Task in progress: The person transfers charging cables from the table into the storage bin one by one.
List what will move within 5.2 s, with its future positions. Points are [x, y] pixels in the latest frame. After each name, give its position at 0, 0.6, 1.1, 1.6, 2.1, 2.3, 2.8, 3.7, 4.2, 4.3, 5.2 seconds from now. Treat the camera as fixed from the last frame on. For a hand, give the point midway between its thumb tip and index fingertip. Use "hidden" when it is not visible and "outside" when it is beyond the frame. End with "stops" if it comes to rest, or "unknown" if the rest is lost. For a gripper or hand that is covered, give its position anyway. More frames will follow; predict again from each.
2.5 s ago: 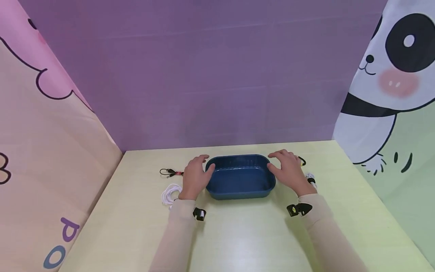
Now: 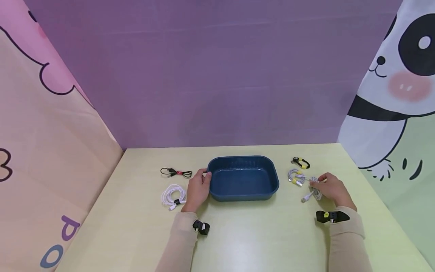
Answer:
white cable with black strap: [315, 189] [317, 189] [318, 188] [320, 185] [319, 182] [319, 179] [316, 177] [313, 176] [312, 175] [311, 175] [302, 173]
right hand: [307, 181] [307, 181] [309, 179] [310, 177] [309, 174] [309, 171] [306, 169] [303, 168] [302, 167] [301, 167] [292, 166]

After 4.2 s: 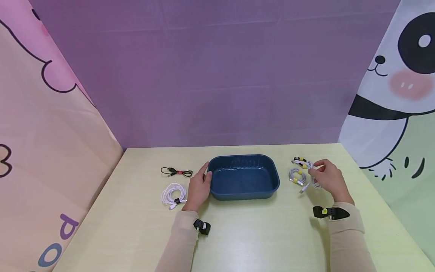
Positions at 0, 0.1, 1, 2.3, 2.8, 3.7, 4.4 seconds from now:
white cable with black strap: [313, 175] [312, 175] [303, 172] [296, 169] [295, 169] [291, 168] [288, 168]
right hand: [303, 166] [301, 166] [293, 165] [286, 162] [285, 162] [280, 161] [278, 161]

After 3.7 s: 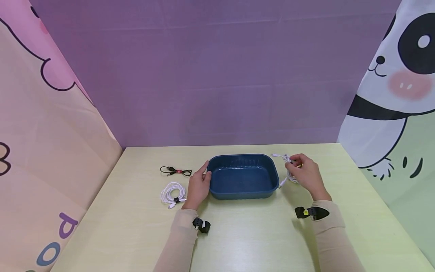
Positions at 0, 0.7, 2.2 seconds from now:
white cable with black strap: [290, 168] [288, 168] [279, 169]
right hand: [280, 161] [278, 161] [271, 163]

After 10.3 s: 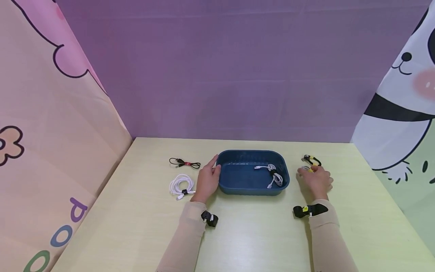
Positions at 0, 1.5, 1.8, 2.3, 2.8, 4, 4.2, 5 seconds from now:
gray coiled cable with yellow ties: [306, 171] [307, 161] [306, 160] [305, 159] [303, 159] [296, 157] [294, 157] [291, 157]
right hand: [298, 168] [298, 157] [297, 155] [297, 153] [294, 152] [287, 150] [286, 150] [282, 149]

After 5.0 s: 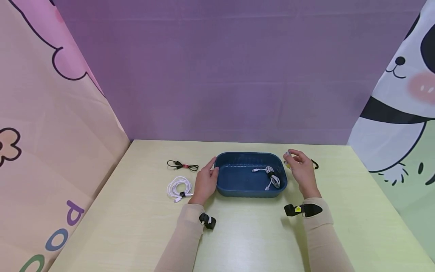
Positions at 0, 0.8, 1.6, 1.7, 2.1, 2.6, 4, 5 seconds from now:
gray coiled cable with yellow ties: [288, 159] [285, 161] [281, 161] [280, 161] [279, 161] [277, 161] [269, 163] [262, 166]
right hand: [279, 151] [277, 151] [271, 153] [270, 153] [269, 154] [267, 154] [258, 157] [251, 161]

